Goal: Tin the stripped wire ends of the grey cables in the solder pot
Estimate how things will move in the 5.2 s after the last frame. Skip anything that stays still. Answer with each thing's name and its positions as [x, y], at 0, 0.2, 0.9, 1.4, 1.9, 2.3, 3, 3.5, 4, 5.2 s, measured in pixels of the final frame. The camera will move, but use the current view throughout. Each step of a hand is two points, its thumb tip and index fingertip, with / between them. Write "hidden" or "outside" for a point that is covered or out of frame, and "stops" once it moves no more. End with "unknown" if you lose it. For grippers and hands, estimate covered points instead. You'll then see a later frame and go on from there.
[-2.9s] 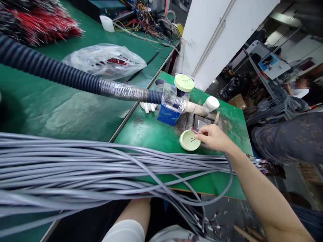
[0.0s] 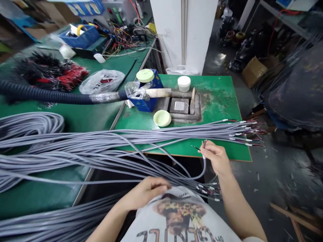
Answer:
grey cable with stripped ends: [204, 168] [201, 168] [167, 184] [160, 176] [157, 173] [180, 139] [188, 121] [184, 121] [203, 105] [162, 156]
right hand: [201, 150]/[201, 155] [195, 148]/[194, 152] [170, 156]/[171, 154] [174, 145]/[174, 145] [156, 159]/[140, 160] [162, 124]/[156, 118] [155, 106]/[157, 107] [153, 106]/[155, 108] [178, 89]/[181, 92] [155, 141]/[141, 136]

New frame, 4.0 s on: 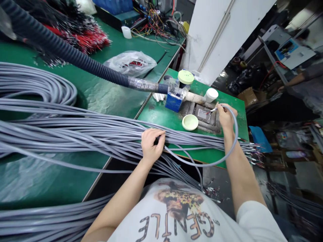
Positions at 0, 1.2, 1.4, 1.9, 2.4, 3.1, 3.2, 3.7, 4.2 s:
grey cable with stripped ends: [236, 125] [220, 166] [204, 176] [206, 170] [205, 170] [215, 189] [222, 191] hidden hidden
grey cable with stripped ends: hidden hidden hidden hidden hidden hidden hidden [216, 156] [226, 187]
left hand: [164, 136]/[165, 133] [188, 148]/[193, 146] [196, 147]/[199, 154] [197, 151]/[198, 154] [197, 149]/[194, 151] [210, 165]/[212, 158] [206, 159]/[208, 151] [213, 159]/[213, 155] [216, 159]/[217, 152]
right hand: [219, 104]/[217, 106] [206, 150]/[207, 144] [201, 166]/[197, 164] [197, 166]/[196, 167] [198, 165]/[195, 166] [223, 186]/[221, 193] [227, 192]/[229, 202] [229, 160]/[223, 154] [227, 173]/[220, 172]

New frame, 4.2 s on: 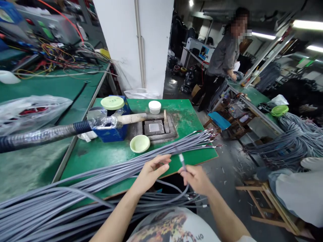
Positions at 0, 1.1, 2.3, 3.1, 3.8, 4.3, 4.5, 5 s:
grey cable with stripped ends: [187, 186] [169, 188] [173, 189] [165, 182] [162, 166] [165, 160] [166, 159] [174, 138]
left hand: [168, 166]/[170, 158] [152, 161]/[152, 162] [156, 168]/[157, 168] [157, 164]/[158, 166] [145, 167]/[146, 161] [136, 169]/[138, 163] [136, 169]/[138, 163] [136, 169]/[136, 164]
right hand: [183, 172]/[180, 175] [163, 175]/[166, 181] [162, 175]/[164, 183] [161, 165]/[161, 170] [144, 145]/[149, 149] [136, 142]/[141, 142] [137, 142]/[141, 142] [156, 121]/[160, 124]

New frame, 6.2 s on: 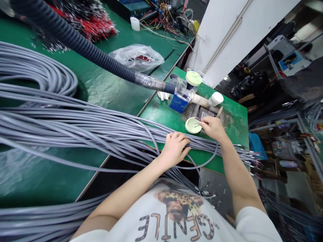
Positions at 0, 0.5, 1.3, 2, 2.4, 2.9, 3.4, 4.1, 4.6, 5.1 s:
grey cable with stripped ends: [216, 152] [212, 153] [218, 138] [217, 160] [212, 173] [212, 179] [216, 185] [210, 187] [197, 178] [194, 170]
left hand: [191, 148]/[191, 144] [191, 148]/[191, 143] [191, 147]/[191, 143] [202, 148]/[202, 141] [207, 147]/[207, 147] [212, 157]/[214, 157] [213, 172]/[207, 175] [211, 169]/[208, 172] [203, 160]/[204, 163] [195, 148]/[197, 151]
right hand: [199, 122]/[202, 128] [195, 123]/[196, 126] [212, 117]/[212, 120] [213, 134]/[211, 141] [212, 154]/[208, 145] [215, 161]/[212, 149] [219, 166]/[218, 170] [235, 155]/[233, 159] [208, 150]/[203, 145] [202, 142]/[201, 147]

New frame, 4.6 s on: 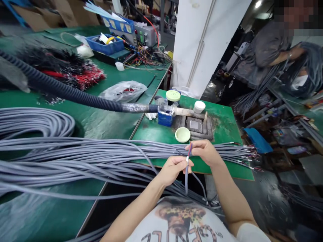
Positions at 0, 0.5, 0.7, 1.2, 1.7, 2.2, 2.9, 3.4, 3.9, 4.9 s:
grey cable with stripped ends: [186, 180] [182, 174] [182, 174] [184, 173] [206, 141] [200, 142] [208, 132] [205, 131] [205, 166] [203, 177]
left hand: [188, 162]/[193, 165] [179, 153]/[184, 156] [178, 152]/[184, 154] [177, 148]/[184, 145] [154, 156]/[159, 153] [156, 153]/[160, 151] [153, 152]/[156, 149] [155, 151]/[158, 148] [178, 156]/[182, 151] [182, 157]/[182, 157]
right hand: [190, 152]/[187, 149] [186, 147]/[186, 151] [186, 148]/[184, 146] [187, 162]/[177, 160] [196, 132]/[193, 129] [190, 131]/[188, 129] [204, 120]/[204, 118] [202, 120]/[202, 119] [200, 157]/[194, 150] [194, 173]/[193, 174]

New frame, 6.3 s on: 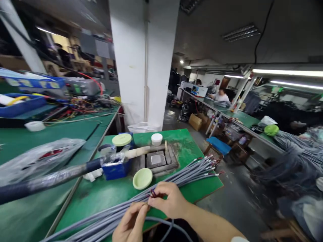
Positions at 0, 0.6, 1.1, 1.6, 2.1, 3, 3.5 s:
grey cable with stripped ends: [170, 227] [183, 174] [177, 172] [175, 171] [174, 190] [184, 202] outside
left hand: [143, 208]/[144, 206] [143, 206]/[145, 202] [146, 206]/[148, 201] [146, 206]/[148, 200] [146, 206]/[148, 201] [147, 206]/[148, 202] [162, 194]/[163, 187]
right hand: [148, 201]/[151, 203] [170, 152]/[174, 156] [162, 155]/[165, 157] [159, 155]/[163, 158] [160, 174]/[164, 183] [170, 185]/[175, 195] [209, 220]/[219, 233]

